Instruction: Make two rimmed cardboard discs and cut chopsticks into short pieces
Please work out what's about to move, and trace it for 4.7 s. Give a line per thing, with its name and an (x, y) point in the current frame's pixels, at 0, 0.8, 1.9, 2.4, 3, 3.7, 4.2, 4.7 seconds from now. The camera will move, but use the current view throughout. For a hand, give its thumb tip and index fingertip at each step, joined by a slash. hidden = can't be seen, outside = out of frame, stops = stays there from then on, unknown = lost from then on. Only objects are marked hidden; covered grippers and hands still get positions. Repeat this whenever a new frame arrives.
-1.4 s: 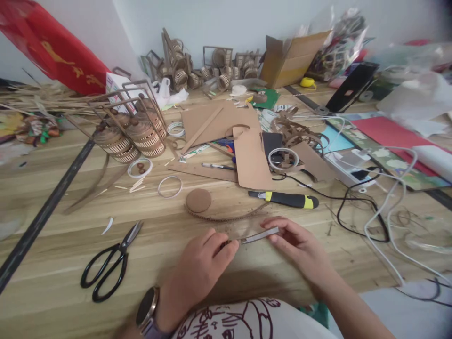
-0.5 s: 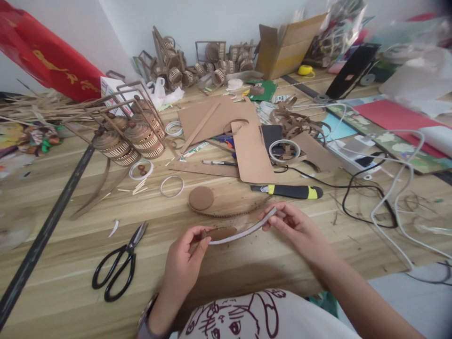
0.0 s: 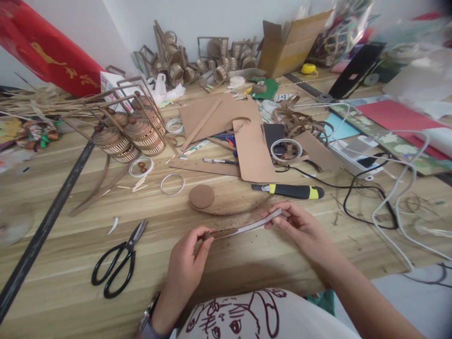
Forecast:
long cardboard strip with adhesive side: (237, 231) (235, 230) (219, 232) (224, 233) (217, 225) (195, 237) (186, 237) (183, 238)
plain cardboard disc: (223, 233) (229, 229) hidden (214, 211) stops
cardboard sheet with round cutout: (253, 151) (253, 151) (253, 151) (253, 151) (253, 151) (253, 151) (253, 151) (241, 149)
left hand: (208, 236)/(211, 234) (214, 237)/(221, 233) (217, 235)/(224, 224) (188, 216)/(189, 204) (204, 211)/(203, 195) (240, 224)/(245, 230) (232, 221)/(236, 231) (232, 223)/(236, 233)
right hand: (274, 217)/(270, 214) (257, 224)/(252, 220) (227, 234)/(220, 235) (256, 204)/(254, 203) (248, 218)/(245, 213) (246, 228)/(242, 223) (267, 184)/(266, 182) (259, 181)/(259, 171)

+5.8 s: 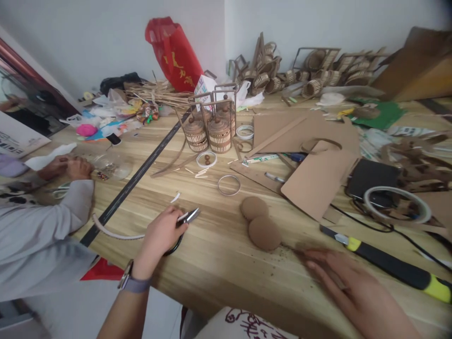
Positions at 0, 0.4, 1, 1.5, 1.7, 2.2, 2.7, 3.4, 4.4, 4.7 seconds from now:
long cardboard strip with adhesive side: (138, 237) (160, 230) (232, 234) (234, 232) (234, 225) (237, 223) (243, 226) (244, 227) (247, 233) (246, 233)
black scissors: (181, 223) (205, 222) (308, 257) (334, 248) (334, 253) (322, 272) (319, 273) (319, 277) (362, 292) (368, 281)
left hand: (185, 223)/(185, 222) (207, 216)/(203, 223) (293, 236)/(286, 221) (296, 248)/(298, 247) (294, 243)/(296, 248) (296, 247)/(300, 251) (300, 252)/(306, 261) (300, 252)/(308, 264) (302, 256)/(312, 262) (306, 260)/(313, 267)
right hand: (311, 269)/(302, 257) (290, 271)/(281, 265) (294, 265)/(285, 240) (310, 242)/(320, 232) (320, 261)/(324, 239) (306, 299)/(309, 257) (291, 297)/(300, 250) (304, 294)/(291, 251) (380, 307)/(363, 271) (362, 282)/(352, 275)

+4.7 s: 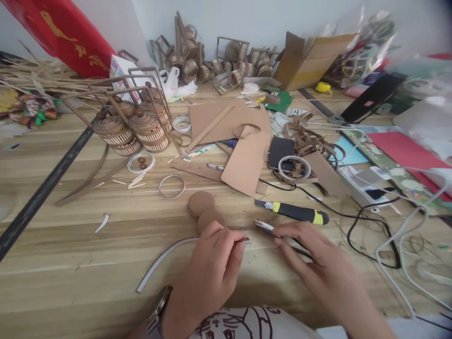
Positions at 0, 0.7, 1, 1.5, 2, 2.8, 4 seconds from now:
long cardboard strip with adhesive side: (185, 240) (181, 240) (177, 247) (227, 240) (255, 239) (296, 249) (303, 267)
left hand: (240, 244)/(246, 246) (240, 245)/(243, 255) (237, 245)/(241, 249) (210, 243)/(218, 245) (199, 247)/(211, 242) (222, 246)/(226, 244) (231, 250)/(227, 258)
right hand: (279, 241)/(274, 238) (254, 241)/(257, 242) (259, 242)/(263, 242) (285, 237)/(300, 239) unknown

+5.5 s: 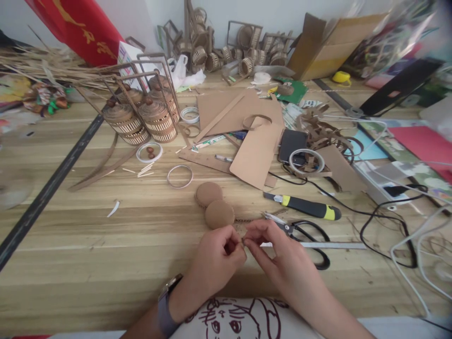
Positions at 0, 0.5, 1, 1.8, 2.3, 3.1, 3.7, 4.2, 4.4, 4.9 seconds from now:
long cardboard strip with adhesive side: (309, 245) (306, 243) (307, 245) (314, 247) (314, 261) (265, 231) (233, 222) (231, 218) (238, 219) (310, 243)
white tape backing strip: hidden hidden hidden (252, 238) (250, 241) (293, 227) (296, 219) (377, 191) (367, 178) (351, 171)
left hand: (240, 247)/(237, 253) (240, 249)/(237, 254) (240, 249)/(237, 254) (233, 243)/(233, 249) (243, 242)/(248, 235) (205, 231)/(207, 228) (175, 223)/(172, 220) (170, 221)/(166, 218) (179, 223)/(174, 219) (219, 237)/(218, 232)
right hand: (251, 238)/(248, 235) (252, 239)/(248, 240) (253, 239)/(251, 242) (261, 230)/(264, 234) (256, 232)/(261, 236) (322, 226)/(323, 230) (324, 219)/(321, 222) (381, 203)/(372, 191) (388, 208)/(376, 209) (243, 237)/(239, 235)

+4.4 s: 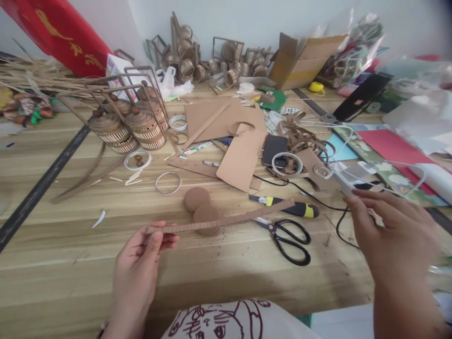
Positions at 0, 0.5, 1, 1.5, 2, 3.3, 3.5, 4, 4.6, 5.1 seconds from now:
long cardboard strip with adhesive side: (222, 221) (284, 239) (306, 253) (311, 230) (300, 233) (290, 228) (290, 228) (290, 228) (291, 230) (293, 230)
plain cardboard disc: (207, 219) (207, 219) (211, 219) (222, 205) (220, 216) (229, 236) stops
black scissors: (277, 231) (277, 231) (278, 226) (294, 207) stops
white tape backing strip: (335, 177) (321, 171) stops
black and yellow utility knife: (287, 205) (287, 205) (287, 205) (291, 190) stops
cardboard disc with corrugated strip: (197, 200) (197, 200) (197, 200) (205, 188) stops
left hand: (163, 228)/(160, 225) (203, 239)/(204, 235) (211, 231)/(201, 210) (218, 211)/(211, 202) (216, 219)/(217, 218) (218, 240)/(226, 238) (218, 240)/(226, 238) (219, 239)/(227, 238) (219, 239)/(229, 238) (219, 240)/(230, 242)
right hand: (350, 203)/(341, 204) (225, 238)/(223, 237) (261, 250)/(255, 256) (263, 230)/(260, 233) (251, 233)/(251, 239) (246, 232)/(246, 239) (246, 231)/(246, 239) (246, 231)/(245, 239) (245, 232)/(244, 239) (242, 240)/(235, 229)

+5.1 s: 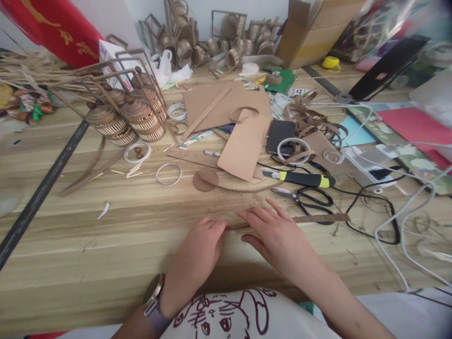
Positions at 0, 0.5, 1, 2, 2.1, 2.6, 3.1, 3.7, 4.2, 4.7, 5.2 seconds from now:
long cardboard strip with adhesive side: (298, 219) (285, 210) (293, 220) (294, 225) (295, 226) (298, 223) (294, 229) (293, 228) (290, 226) (268, 206) (267, 203)
plain cardboard disc: (233, 226) (228, 227) (230, 225) (233, 225) (233, 224) (234, 222) (233, 221) (233, 224) (235, 225) (226, 211) (217, 214)
left hand: (220, 230)/(232, 232) (218, 237)/(222, 229) (220, 229)/(227, 226) (217, 226)/(226, 231) (218, 226)/(226, 232) (222, 226)/(231, 222) (223, 225)/(232, 219) (222, 225)/(235, 221) (225, 228)/(234, 219) (228, 220)/(228, 215) (225, 218)/(221, 214)
right hand: (244, 230)/(237, 219) (242, 225)/(242, 231) (245, 223)/(247, 228) (246, 224)/(245, 227) (247, 224)/(245, 227) (245, 225)/(240, 216) (238, 223)/(232, 225) (238, 224)/(231, 227) (240, 225)/(233, 229) (253, 220)/(255, 218) (260, 211)/(258, 207)

